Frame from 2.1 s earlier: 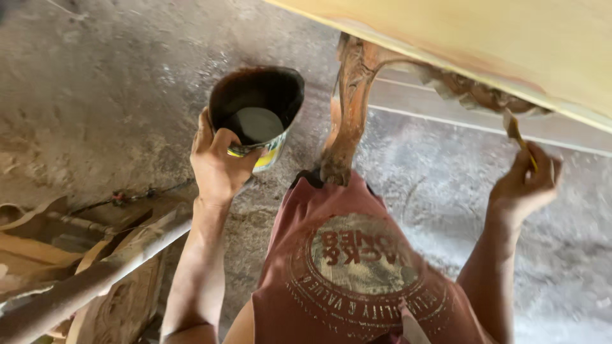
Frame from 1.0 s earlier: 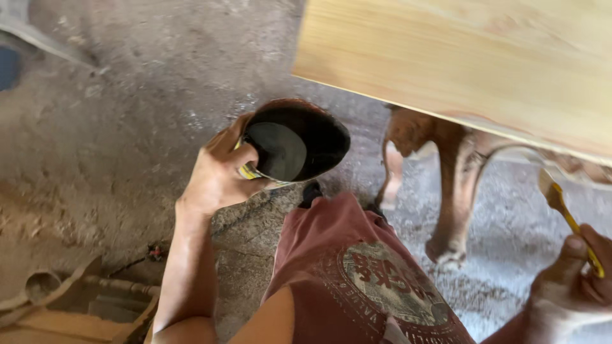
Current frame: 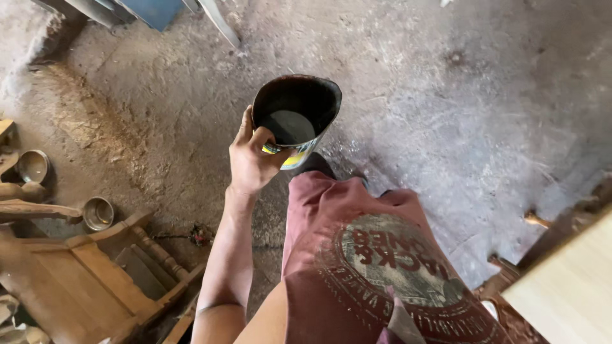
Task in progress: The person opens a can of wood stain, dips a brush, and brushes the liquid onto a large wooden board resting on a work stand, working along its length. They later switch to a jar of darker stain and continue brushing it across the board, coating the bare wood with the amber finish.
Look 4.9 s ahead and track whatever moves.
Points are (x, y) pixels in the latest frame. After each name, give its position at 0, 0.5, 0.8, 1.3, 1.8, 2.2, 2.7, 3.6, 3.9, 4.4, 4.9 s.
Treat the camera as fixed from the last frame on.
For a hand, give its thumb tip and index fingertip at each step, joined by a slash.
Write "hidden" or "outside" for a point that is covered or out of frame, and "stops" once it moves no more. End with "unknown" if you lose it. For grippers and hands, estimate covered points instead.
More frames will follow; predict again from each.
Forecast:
green and yellow open tin: (295, 118) (271, 34) (294, 27) (362, 25) (381, 13) (384, 9) stops
small yellow brush with pale bristles: hidden hidden (424, 43) (405, 22) outside outside stops
left hand: (292, 150)/(270, 141) (263, 47)/(250, 40) (282, 37)/(275, 26) (359, 23)/(354, 16) (383, 4)/(385, 0) (365, 29)/(369, 15) (374, 34)/(379, 41) (404, 124)/(414, 126) (372, 109)/(378, 109) outside outside
right hand: (431, 180)/(430, 175) (446, 66)/(447, 68) (441, 37)/(441, 42) (413, 13)/(409, 18) outside outside (378, 4)/(387, 2) (332, 224)/(332, 229) (357, 221)/(354, 226) (427, 60)/(429, 60) outside

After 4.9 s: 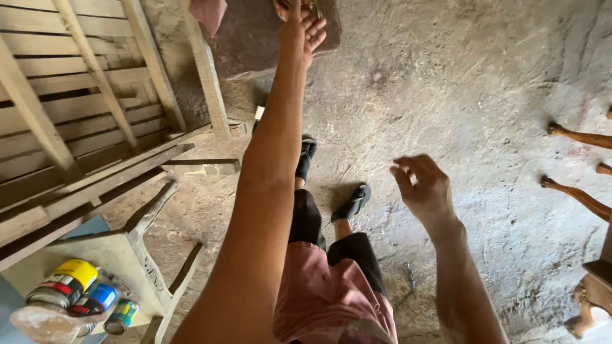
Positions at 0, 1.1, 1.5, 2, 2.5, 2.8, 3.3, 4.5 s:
orange-brown wood stain can: (290, 9) (290, 9) (290, 9) (298, 3) outside (348, 64) outside outside
wide brown-stained brush: hidden (404, 108) (389, 117) (395, 124) (412, 198) (442, 260) outside outside
right hand: (385, 162)/(389, 158) (388, 111)/(389, 125) (375, 114)/(375, 129) (381, 133)/(380, 141) (401, 211)/(403, 213) (431, 282)/(430, 280) outside outside

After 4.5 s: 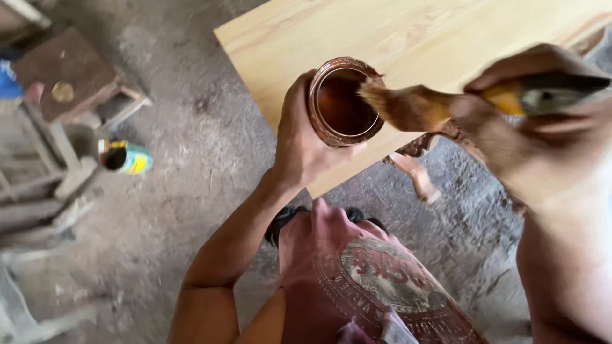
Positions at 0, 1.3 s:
orange-brown wood stain can: (345, 101) (322, 105)
wide brown-stained brush: (469, 103) (488, 19)
left hand: (364, 139)/(316, 70) (352, 138)/(281, 90)
right hand: (463, 98)/(479, 89) (492, 4)/(494, 7)

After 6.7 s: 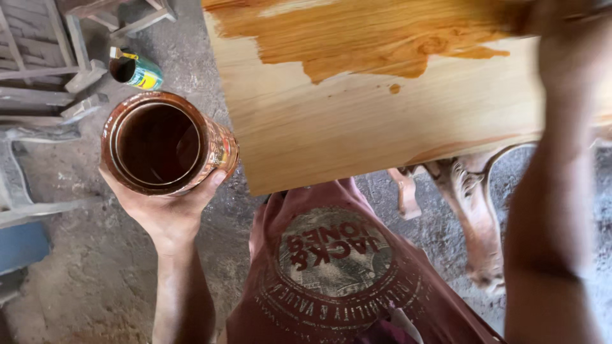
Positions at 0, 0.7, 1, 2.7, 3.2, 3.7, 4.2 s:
orange-brown wood stain can: (166, 144) (190, 153) (185, 153) (156, 171) (158, 178) (160, 181) (162, 168)
wide brown-stained brush: (540, 15) (156, 167) (216, 142) (419, 68) (374, 98) (323, 132) (267, 170)
left hand: (225, 170)/(126, 137) (220, 173)/(143, 142) (218, 170)/(136, 137) (202, 194)/(120, 162) (197, 198)/(121, 169) (201, 199)/(126, 171) (202, 192)/(136, 161)
right hand: (542, 3)/(539, 6) (145, 170)/(151, 163) (206, 143)/(214, 136) (423, 68)/(424, 69) unknown

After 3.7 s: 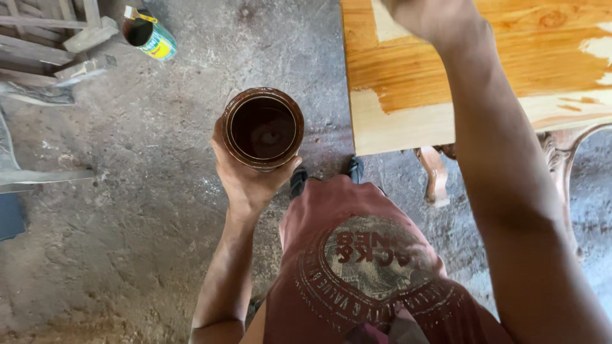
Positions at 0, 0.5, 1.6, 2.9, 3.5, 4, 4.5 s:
orange-brown wood stain can: (263, 129) (270, 114) (280, 116) (289, 114) (289, 115) stops
wide brown-stained brush: (446, 91) (398, 121) (445, 162) (452, 130) (537, 158) (591, 115) (531, 137)
left hand: (297, 154)/(232, 113) (302, 146)/(248, 102) (309, 152)/(247, 98) (318, 158)/(264, 95) (315, 156)/(265, 94) (318, 158)/(264, 94) (326, 159)/(268, 97)

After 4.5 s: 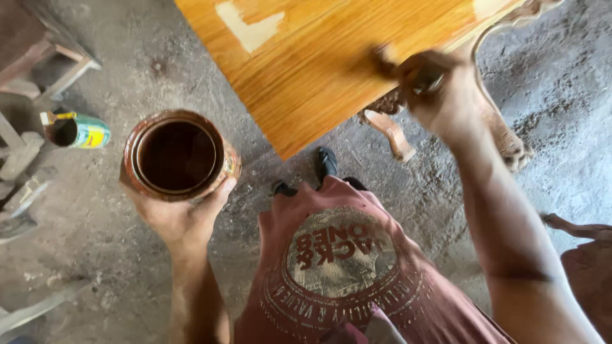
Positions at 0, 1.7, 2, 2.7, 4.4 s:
orange-brown wood stain can: (179, 156) (167, 166) (173, 161) (185, 144) (249, 84)
wide brown-stained brush: (406, 71) hidden outside (188, 117) outside
left hand: (232, 175)/(144, 150) (212, 176)/(121, 162) (215, 171)/(125, 156) (224, 158)/(131, 136) (307, 103)/(215, 78)

